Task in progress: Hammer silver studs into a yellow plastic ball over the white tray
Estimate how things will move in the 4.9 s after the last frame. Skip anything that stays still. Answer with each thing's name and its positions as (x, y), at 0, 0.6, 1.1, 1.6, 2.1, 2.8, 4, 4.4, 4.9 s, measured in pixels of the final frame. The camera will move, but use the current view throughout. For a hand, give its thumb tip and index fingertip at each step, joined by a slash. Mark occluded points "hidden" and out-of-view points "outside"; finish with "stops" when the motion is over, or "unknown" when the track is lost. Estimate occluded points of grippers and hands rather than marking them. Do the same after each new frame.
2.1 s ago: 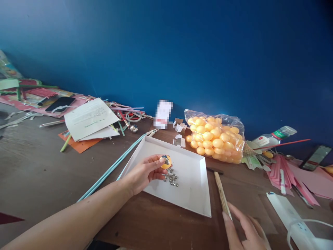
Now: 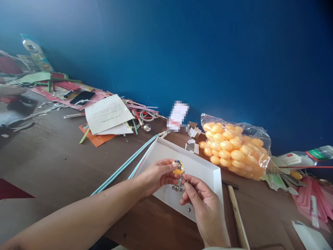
yellow plastic ball with studs: (178, 167) (179, 169) (178, 169) (179, 170) (179, 170) (181, 173) stops
silver stud: (184, 181) (195, 182) (194, 181) (200, 182) (197, 181) (183, 181) (185, 180) stops
left hand: (179, 164)/(180, 167) (180, 165)/(181, 167) (180, 166)/(181, 168) (180, 166)/(182, 168) (180, 166)/(182, 169) (183, 169)/(184, 171) (186, 171)/(186, 171) stops
right hand: (186, 182)/(183, 178) (198, 183)/(196, 181) (198, 183)/(196, 178) (202, 182)/(198, 180) (200, 183)/(199, 183) (186, 183)/(185, 183) (187, 181)/(186, 183) stops

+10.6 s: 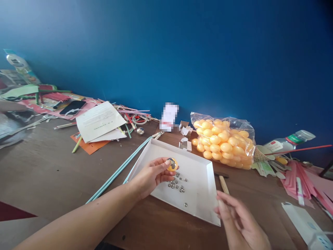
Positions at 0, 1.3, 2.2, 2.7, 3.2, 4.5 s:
silver stud: (186, 205) (185, 204) hidden hidden hidden (177, 168)
right hand: (216, 199)/(214, 191) (190, 200)/(191, 202) (193, 205)/(188, 206) (195, 207)/(189, 206) unknown

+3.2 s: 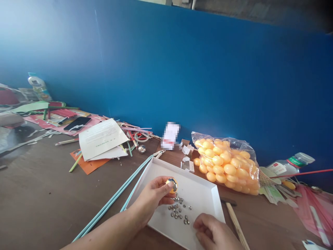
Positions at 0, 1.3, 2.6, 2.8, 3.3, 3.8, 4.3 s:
left hand: (175, 181)/(174, 184) (174, 183)/(177, 186) (177, 186)/(179, 186) (174, 183)/(175, 183) (176, 185)/(176, 184) stops

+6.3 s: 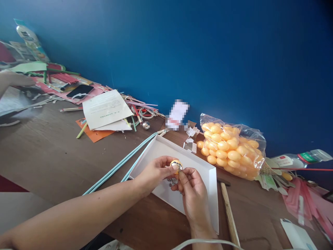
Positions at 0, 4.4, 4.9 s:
left hand: (181, 166)/(180, 164) (174, 159)/(171, 160) (174, 159)/(172, 161)

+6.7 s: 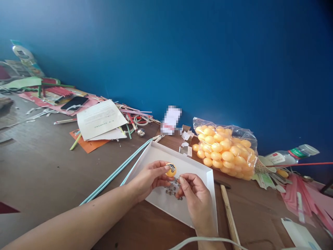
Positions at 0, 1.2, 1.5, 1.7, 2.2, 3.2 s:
left hand: (170, 166)/(171, 166) (171, 168)/(174, 173) (171, 168)/(173, 174) (171, 167)/(174, 174) (171, 166)/(173, 175) (171, 169)/(174, 177)
right hand: (181, 178)/(180, 179) (167, 182)/(165, 180) (167, 181)/(168, 185) (169, 182)/(169, 184) (167, 182)/(166, 181) (165, 182)/(164, 186)

